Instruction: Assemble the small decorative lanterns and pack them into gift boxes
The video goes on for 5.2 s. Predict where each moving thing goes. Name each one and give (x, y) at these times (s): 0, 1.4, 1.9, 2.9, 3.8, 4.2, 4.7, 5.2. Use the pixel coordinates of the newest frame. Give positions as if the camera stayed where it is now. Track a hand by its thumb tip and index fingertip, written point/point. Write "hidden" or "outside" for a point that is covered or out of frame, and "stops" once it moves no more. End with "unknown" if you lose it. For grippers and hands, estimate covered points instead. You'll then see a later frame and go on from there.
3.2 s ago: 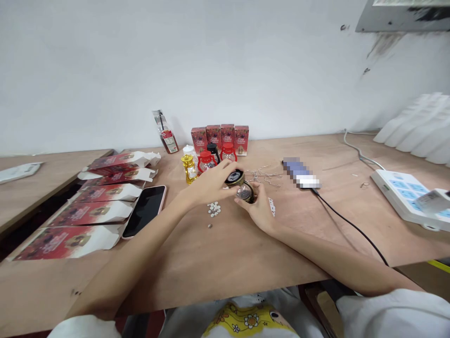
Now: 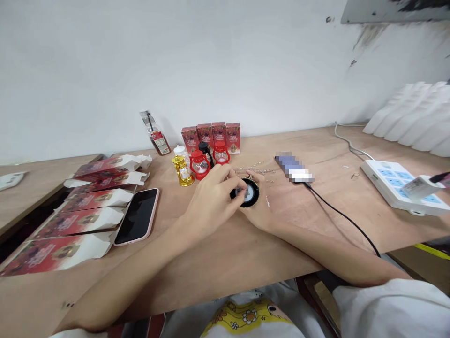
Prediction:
left hand: (243, 187)/(245, 191) (205, 211)/(210, 212) (213, 182)/(215, 187) (210, 189)/(212, 193) (214, 183)/(214, 186) (237, 185)/(236, 188) (232, 182)/(230, 185) (233, 184)/(232, 187)
right hand: (232, 198)/(248, 172) (225, 204)/(242, 176) stops

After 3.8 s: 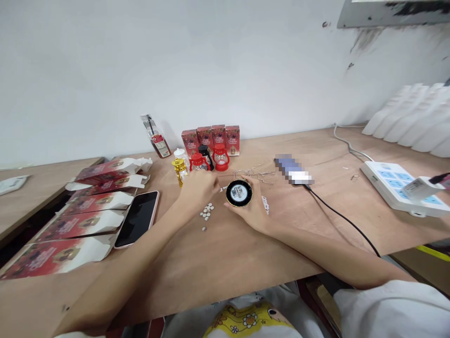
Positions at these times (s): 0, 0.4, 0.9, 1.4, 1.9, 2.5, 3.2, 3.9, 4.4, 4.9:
bronze lantern: (239, 193) (241, 194) (238, 194) (238, 195) (235, 198) (249, 182) (277, 161) (267, 165) (258, 170) (247, 178)
white battery cover: hidden hidden hidden hidden hidden hidden hidden hidden (225, 160) (237, 173)
left hand: (214, 185)/(214, 188) (236, 187)/(235, 190) (230, 185)/(229, 187) (232, 186)/(232, 190) (235, 193)/(232, 188) (222, 182)/(223, 182) (228, 183)/(232, 179) (251, 199)/(253, 200) (231, 161)/(227, 161) (241, 172)/(241, 174)
right hand: (226, 203)/(242, 177) (228, 203)/(241, 178) (227, 204)/(242, 177) (227, 205)/(240, 179) (226, 207)/(238, 180) (231, 193)/(246, 174) (255, 167)/(281, 154) (248, 174)/(271, 159) (241, 181)/(261, 164) (235, 190)/(253, 168)

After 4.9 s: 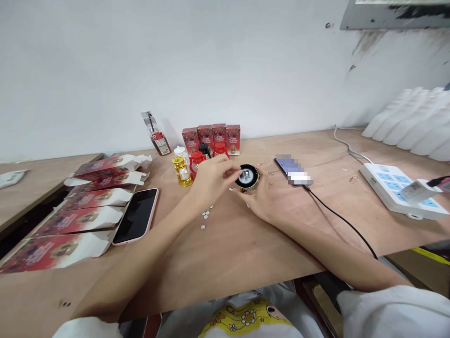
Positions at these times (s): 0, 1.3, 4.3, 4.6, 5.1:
white battery cover: (238, 172) (247, 174) (244, 174) (246, 172) (243, 174)
left hand: (241, 171)/(241, 173) (247, 179)/(247, 184) (252, 189)/(240, 172) (218, 180)/(219, 182) (214, 187)/(217, 188)

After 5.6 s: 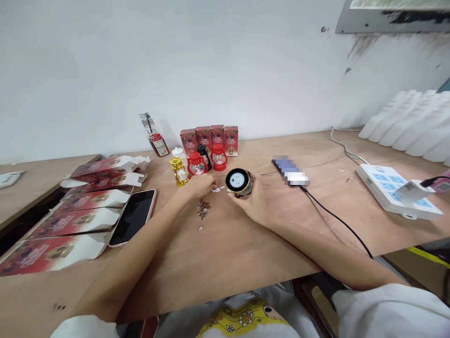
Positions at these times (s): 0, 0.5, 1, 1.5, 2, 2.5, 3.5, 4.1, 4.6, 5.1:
bronze lantern: (239, 182) (239, 182) (240, 184) (239, 184) (238, 184) (239, 184) (240, 184) (240, 185) (234, 190) (233, 193)
white battery cover: (238, 179) (237, 180) (238, 182) (238, 182) (237, 182) (238, 183) (238, 183) (238, 184) (233, 191) (231, 193)
small white plastic tab: (214, 190) (219, 171) (227, 170) (237, 174) (233, 179) (234, 177) hidden hidden hidden hidden
left hand: (214, 185)/(214, 187) (220, 171)/(215, 175) (232, 171)/(226, 175) (239, 173)/(238, 176) (232, 176)/(234, 180) (233, 176)/(234, 179) (232, 176)/(234, 182) (235, 177)/(233, 183) (231, 185)/(233, 190) (226, 189)/(229, 194)
right hand: (230, 193)/(245, 171) (230, 193)/(245, 171) (229, 194)/(245, 171) (229, 195)/(245, 171) (229, 195)/(244, 171) (229, 195)/(244, 171) (229, 196)/(244, 171) (230, 196)/(244, 172) (229, 200)/(241, 174) (228, 202)/(239, 175)

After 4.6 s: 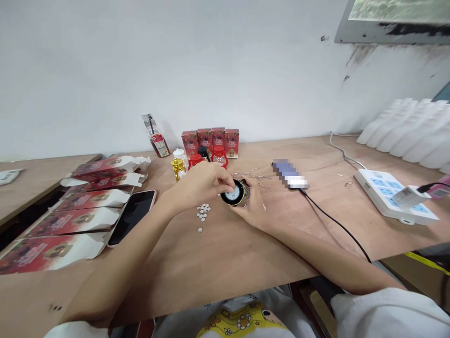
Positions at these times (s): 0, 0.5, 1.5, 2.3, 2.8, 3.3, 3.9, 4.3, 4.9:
bronze lantern: (234, 192) (234, 195) (234, 194) (235, 193) (238, 189) (204, 199) (204, 203) (202, 203) (187, 191)
white battery cover: (233, 192) (231, 195) (232, 195) (232, 193) (215, 196) (193, 200) (204, 204) (202, 203) hidden
left hand: (231, 187)/(233, 192) (227, 191)/(230, 196) (226, 188)/(227, 194) (228, 186)/(228, 183) (242, 194)/(243, 175) (211, 208)/(193, 194) (208, 213)/(206, 204) (207, 211)/(205, 205) (173, 185)/(167, 179)
right hand: (229, 202)/(241, 176) (228, 204)/(240, 177) (229, 203)/(239, 178) (229, 202)/(241, 177) (231, 200)/(238, 173) (259, 173)/(270, 164) (261, 182)/(258, 179) (261, 180)/(257, 179) (241, 189)/(232, 191)

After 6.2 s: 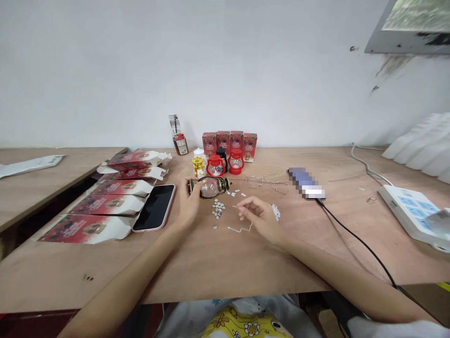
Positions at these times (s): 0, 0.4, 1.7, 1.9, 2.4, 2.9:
bronze lantern: (209, 187) (209, 188) (221, 202) stops
left hand: (200, 182)/(199, 181) (197, 181)/(197, 183) (213, 190)/(213, 192) stops
right hand: (241, 209)/(238, 210) (237, 233)/(236, 203) (236, 219)/(244, 194) (237, 219)/(244, 194) (239, 218)/(245, 194) (238, 219)/(240, 196)

